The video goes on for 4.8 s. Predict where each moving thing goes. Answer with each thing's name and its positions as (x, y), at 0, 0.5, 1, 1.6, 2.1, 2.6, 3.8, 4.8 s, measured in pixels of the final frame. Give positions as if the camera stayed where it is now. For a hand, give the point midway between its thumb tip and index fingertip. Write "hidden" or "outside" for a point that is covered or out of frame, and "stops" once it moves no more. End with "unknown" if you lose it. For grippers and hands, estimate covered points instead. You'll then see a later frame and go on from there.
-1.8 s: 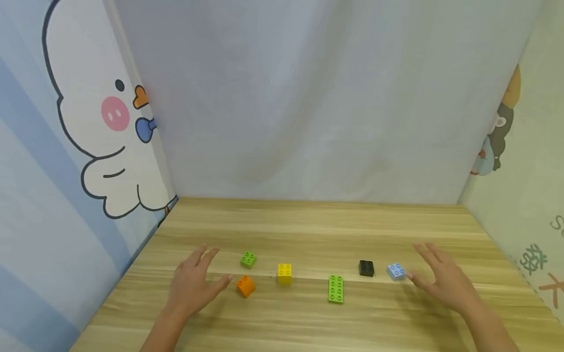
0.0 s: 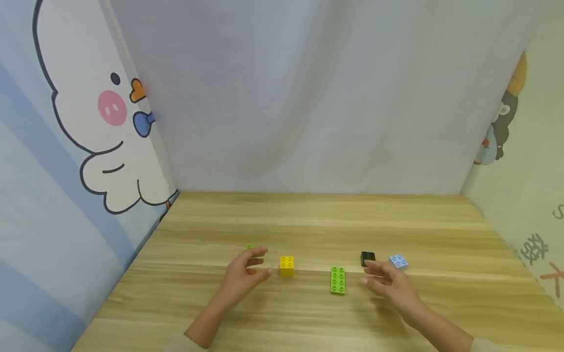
yellow square brick: (286, 265) (286, 265) (286, 265) (287, 265) (290, 266) (291, 266) (306, 278) (314, 281)
long green studded plate: (337, 280) (337, 280) (337, 280) (334, 280) (334, 280) (339, 275) (342, 270) (324, 268)
left hand: (267, 255) (278, 256) (280, 257) (281, 261) (283, 262) (284, 261) (298, 272) (305, 275)
right hand: (355, 266) (342, 268) (334, 274) (328, 276) (329, 277) (333, 273) (337, 267) (321, 265)

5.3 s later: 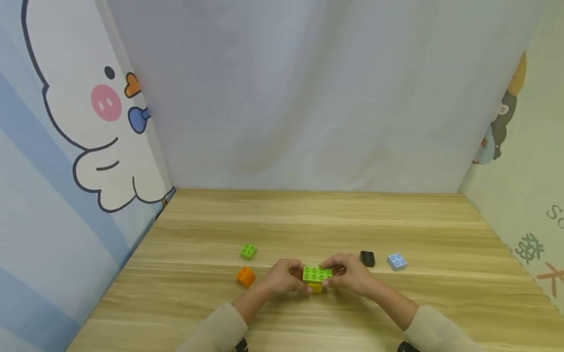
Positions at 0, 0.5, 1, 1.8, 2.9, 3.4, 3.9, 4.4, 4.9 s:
left hand: (305, 276) (305, 276) (306, 276) (306, 276) (306, 276) (308, 275) (295, 267) (280, 257) (267, 249)

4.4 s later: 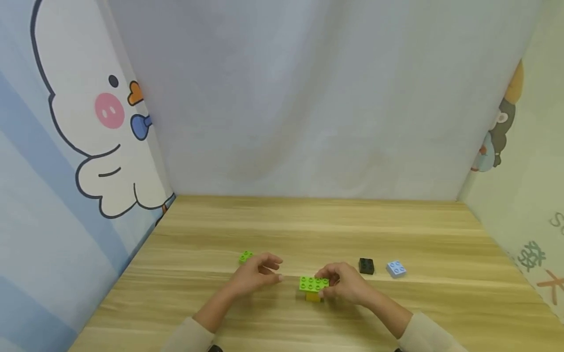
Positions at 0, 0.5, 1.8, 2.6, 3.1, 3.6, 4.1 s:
left hand: (279, 264) (266, 255) (249, 249) (246, 253) (243, 248) stops

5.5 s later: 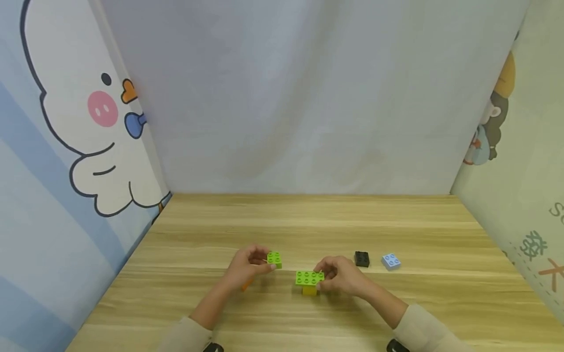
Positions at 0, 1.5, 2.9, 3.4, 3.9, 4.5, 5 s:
small green square brick: (274, 259) (301, 270) (308, 273) stops
left hand: (269, 255) (295, 267) (305, 268) (305, 269) (304, 270) (302, 270) (298, 270)

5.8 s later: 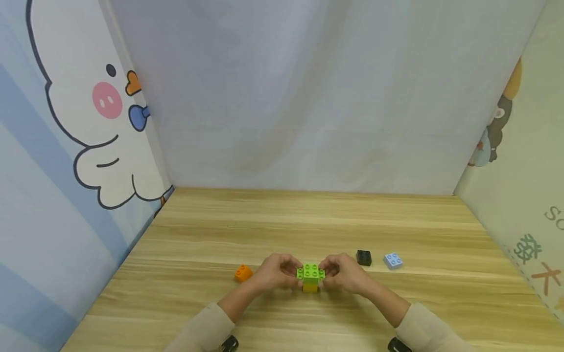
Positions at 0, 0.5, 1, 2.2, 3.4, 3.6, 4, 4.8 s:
right hand: (315, 273) (317, 269) (329, 267) (357, 250) (357, 253) (357, 253) (356, 251) (350, 247)

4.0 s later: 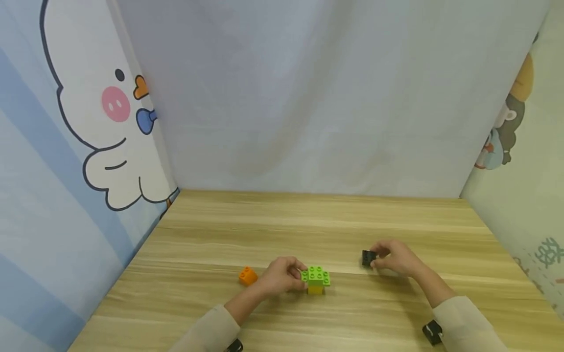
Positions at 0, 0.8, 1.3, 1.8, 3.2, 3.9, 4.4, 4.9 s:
black square brick: (369, 258) (362, 256) (356, 257) (347, 260) (324, 267) (319, 266) stops
right hand: (362, 254) (356, 250) (349, 252) (342, 255) (320, 261) (315, 261) stops

